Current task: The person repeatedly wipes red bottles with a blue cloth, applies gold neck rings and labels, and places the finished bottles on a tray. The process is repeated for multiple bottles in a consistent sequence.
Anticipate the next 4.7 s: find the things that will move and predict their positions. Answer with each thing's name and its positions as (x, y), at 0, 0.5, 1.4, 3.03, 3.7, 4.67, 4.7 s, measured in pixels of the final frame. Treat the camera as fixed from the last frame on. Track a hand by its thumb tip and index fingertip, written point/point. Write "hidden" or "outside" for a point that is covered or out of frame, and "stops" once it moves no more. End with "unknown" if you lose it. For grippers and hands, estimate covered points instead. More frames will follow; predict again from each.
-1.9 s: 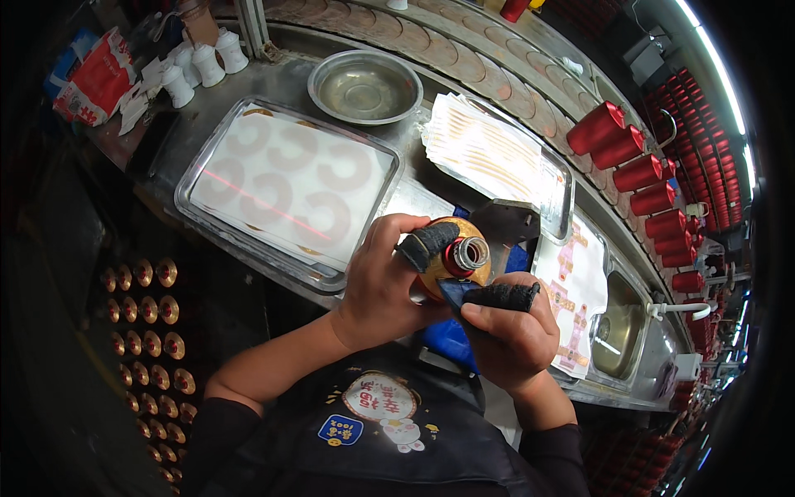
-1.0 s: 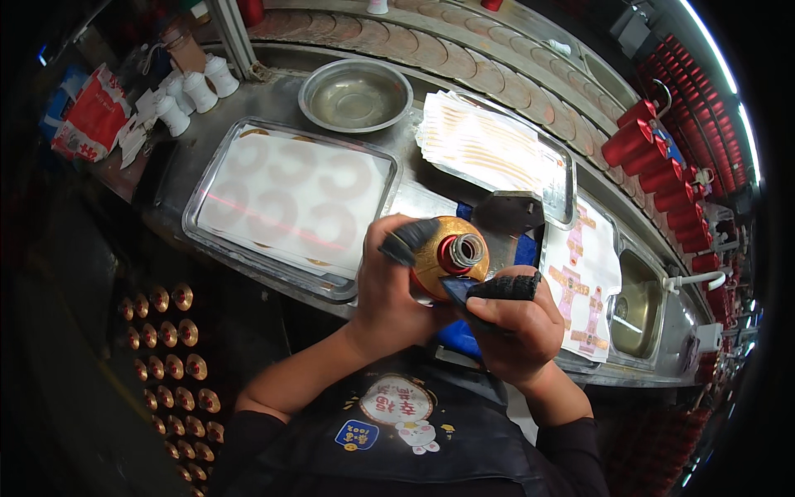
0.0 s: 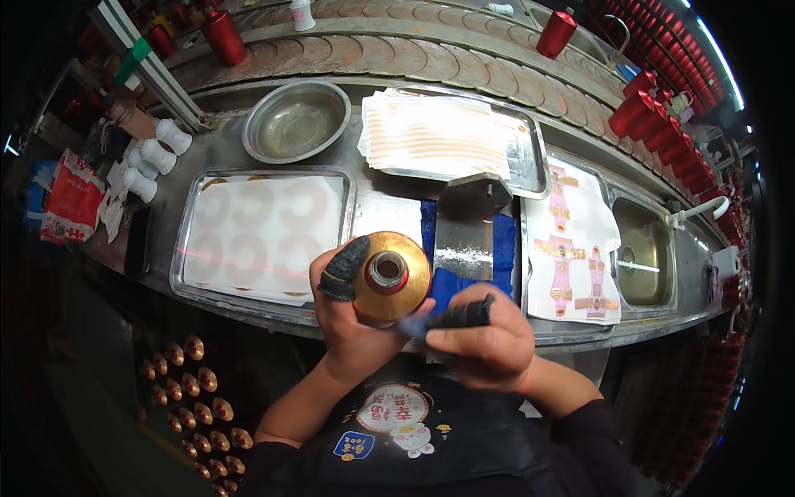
red bottle with gold shoulder: (388, 281) (376, 281) (378, 271) (346, 242) (455, 268) (462, 258) (462, 258)
dark blue scraper: (419, 327) (436, 240) (381, 199) (358, 326) hidden (525, 303) (527, 303)
left hand: (425, 305)/(366, 246) (391, 345)/(362, 234) (403, 318)/(372, 217) (381, 274)/(335, 203) (479, 244)/(434, 229) (354, 166)/(330, 167) (354, 164)/(331, 166)
right hand: (433, 327)/(429, 313) (434, 243)/(442, 222) (368, 216)/(369, 192) (372, 309)/(355, 282) (468, 304)/(479, 264) (507, 264)/(511, 226) (511, 260)/(514, 223)

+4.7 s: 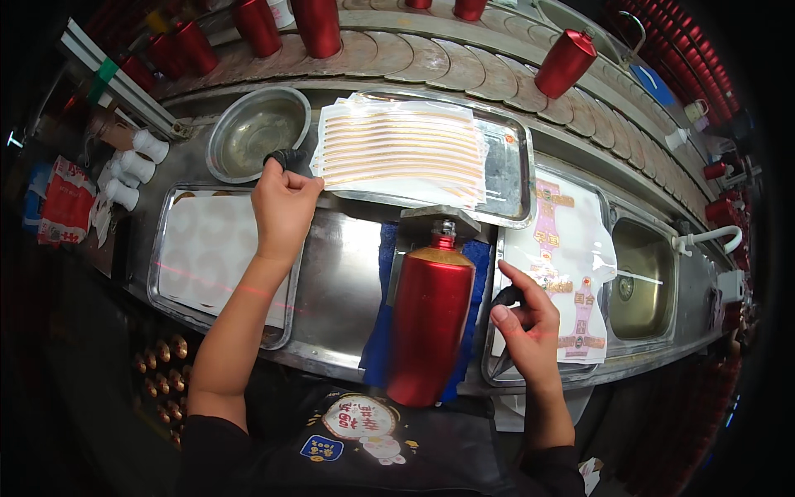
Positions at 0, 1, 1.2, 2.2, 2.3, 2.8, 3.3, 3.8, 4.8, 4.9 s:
dark blue scraper: (503, 360) hidden hidden hidden hidden (490, 442) (487, 443) (486, 438) stops
thin gold decal strip: hidden (430, 394) (424, 389) (443, 388) (441, 390) (448, 395) (437, 393) (443, 392) (440, 392) (436, 390)
left hand: (322, 179)/(296, 182) (401, 384)/(390, 361) (389, 384)/(376, 379) (415, 384)/(403, 329) (414, 389)/(395, 323) (426, 389)/(391, 308) (405, 381)/(380, 304) (420, 391)/(387, 308) (417, 393)/(390, 312) (402, 387)/(377, 313)
right hand: (493, 310)/(504, 264) (463, 399)/(470, 397) (452, 396)/(464, 399) (473, 386)/(478, 391) (473, 390)/(479, 394) (480, 397)/(487, 403) (475, 397)/(484, 403) (477, 391)/(484, 398) stops

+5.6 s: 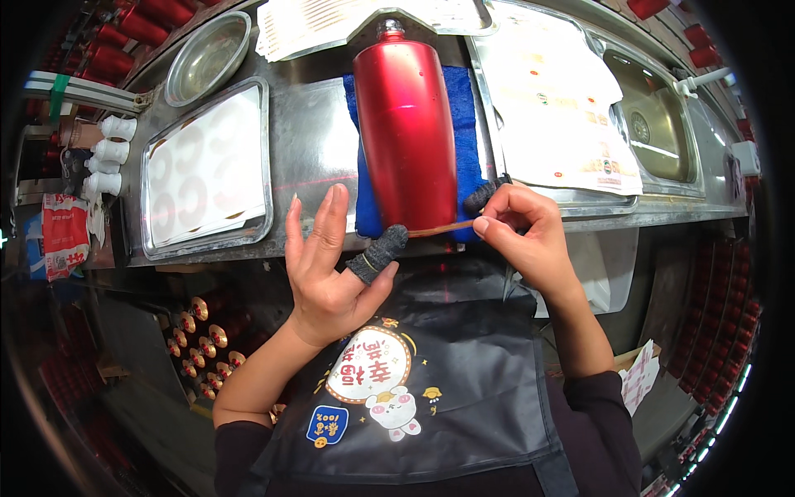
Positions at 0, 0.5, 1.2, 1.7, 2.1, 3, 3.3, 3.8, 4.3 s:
dark blue scraper: (509, 281) (509, 276) (524, 297) (513, 278) (509, 287) (513, 278) (507, 280) (522, 287) (509, 279)
left hand: (384, 266)/(387, 242) (402, 256)/(408, 240) (388, 256)/(378, 213) (405, 250)/(413, 235) (407, 243)/(382, 183) (409, 249)/(422, 229) (423, 227)/(414, 176) (395, 258)/(393, 228) (426, 233)/(433, 203)
right hand: (478, 223)/(492, 228) (473, 219)/(486, 223) (482, 235)/(494, 236) (473, 223)/(484, 226) (469, 236)/(476, 233) (474, 226)/(483, 224) (466, 232)/(474, 226) (484, 231)/(492, 229) (468, 229)/(477, 226)

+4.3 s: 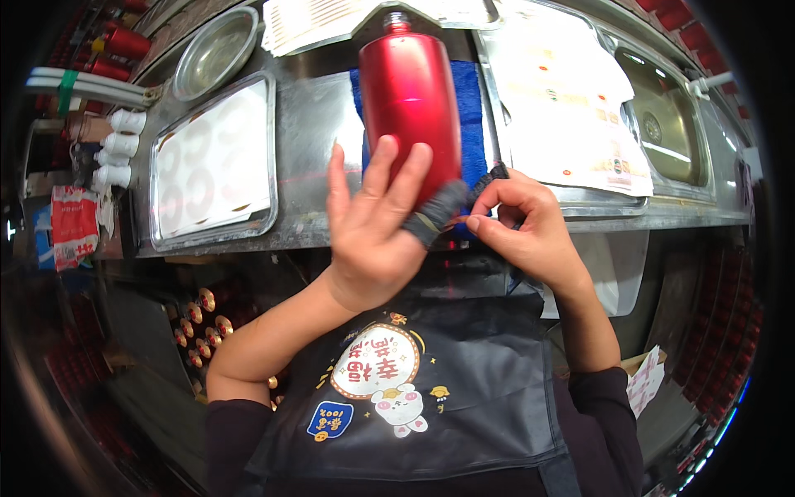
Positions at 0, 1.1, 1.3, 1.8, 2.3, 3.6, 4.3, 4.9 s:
dark blue scraper: (515, 278) (525, 277) (511, 281) (530, 292) (518, 279) (508, 278) (513, 286) (502, 282)
thin gold decal strip: (452, 222) (435, 227) (433, 228) (438, 232) (439, 226) (432, 229) (432, 231) (415, 233)
left hand: (432, 229)/(439, 198) (424, 245)/(434, 228) (426, 225)/(422, 175) (394, 255)/(386, 222) (429, 244)/(441, 222) (428, 224)/(426, 186) (393, 256)/(389, 222) (419, 226)/(396, 166)
right hand: (474, 226)/(483, 223) (482, 225)/(490, 222) (472, 230)/(479, 226) (489, 236)/(495, 232) (478, 226)/(487, 224) (466, 226)/(474, 222) (472, 232)/(481, 230) (461, 228)/(467, 229)

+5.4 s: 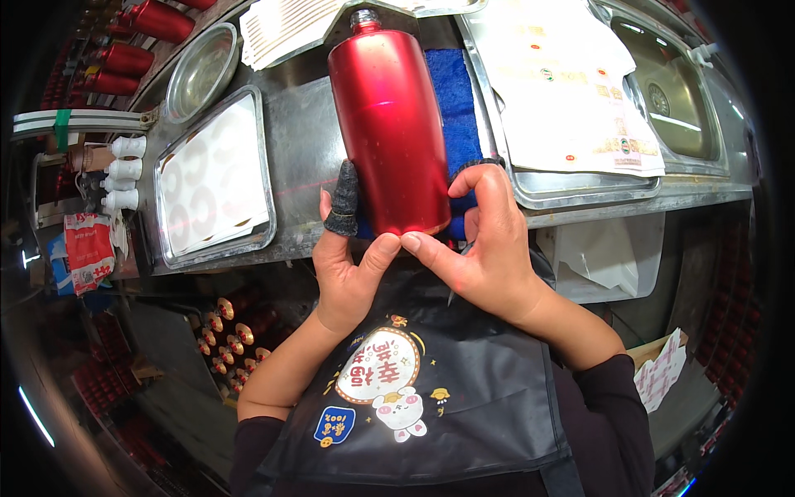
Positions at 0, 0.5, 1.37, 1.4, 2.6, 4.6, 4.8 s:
dark blue scraper: (493, 288) (475, 297) (463, 297) (464, 296) (458, 296) hidden hidden
left hand: (390, 235)/(375, 186) (403, 236)/(359, 163) (399, 268)/(388, 236) (399, 268)/(389, 236) (384, 266)/(379, 240) (422, 211)/(418, 156) (427, 212)/(428, 164)
right hand: (412, 237)/(459, 189) (438, 229)/(458, 190) (428, 230)/(455, 187) (431, 230)/(455, 188) (427, 220)/(445, 182) (464, 261)/(440, 235) (425, 273)/(403, 254)

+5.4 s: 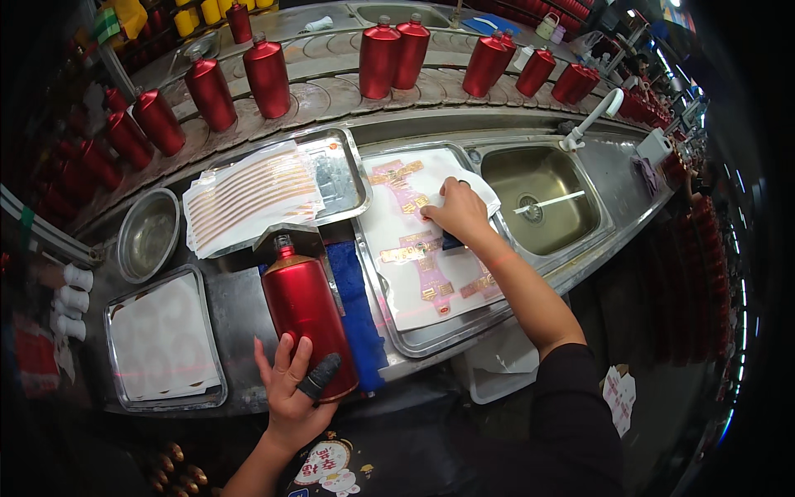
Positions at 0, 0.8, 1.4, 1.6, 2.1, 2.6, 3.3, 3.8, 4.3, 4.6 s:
red bottle with gold shoulder: (309, 321) (315, 319) (277, 316) stops
dark blue scraper: (452, 240) (495, 195) (414, 308) (369, 283) hidden hidden hidden hidden hidden hidden
thin gold decal strip: (338, 396) (336, 395) (309, 390) (309, 390) (309, 390) (317, 389) stops
pink and gold label decal: (402, 185) (463, 178) (292, 346) (295, 331) (284, 315) stops
left hand: (339, 389)/(337, 362) (344, 389)/(301, 337) (222, 363)/(246, 289) (278, 356)/(274, 314) (282, 361)/(256, 323) (307, 377)/(262, 306) (311, 384)/(277, 326) (311, 390)/(263, 318) (310, 381)/(256, 319) (312, 376)/(266, 316)
right hand: (428, 213)/(447, 194) (482, 153)/(486, 153) (313, 288)/(314, 268) (293, 284)/(292, 271) (309, 312)/(274, 257) (316, 351)/(291, 269) (322, 364)/(293, 286) (317, 362)/(290, 284) (330, 356)/(301, 280) (323, 359)/(298, 280)

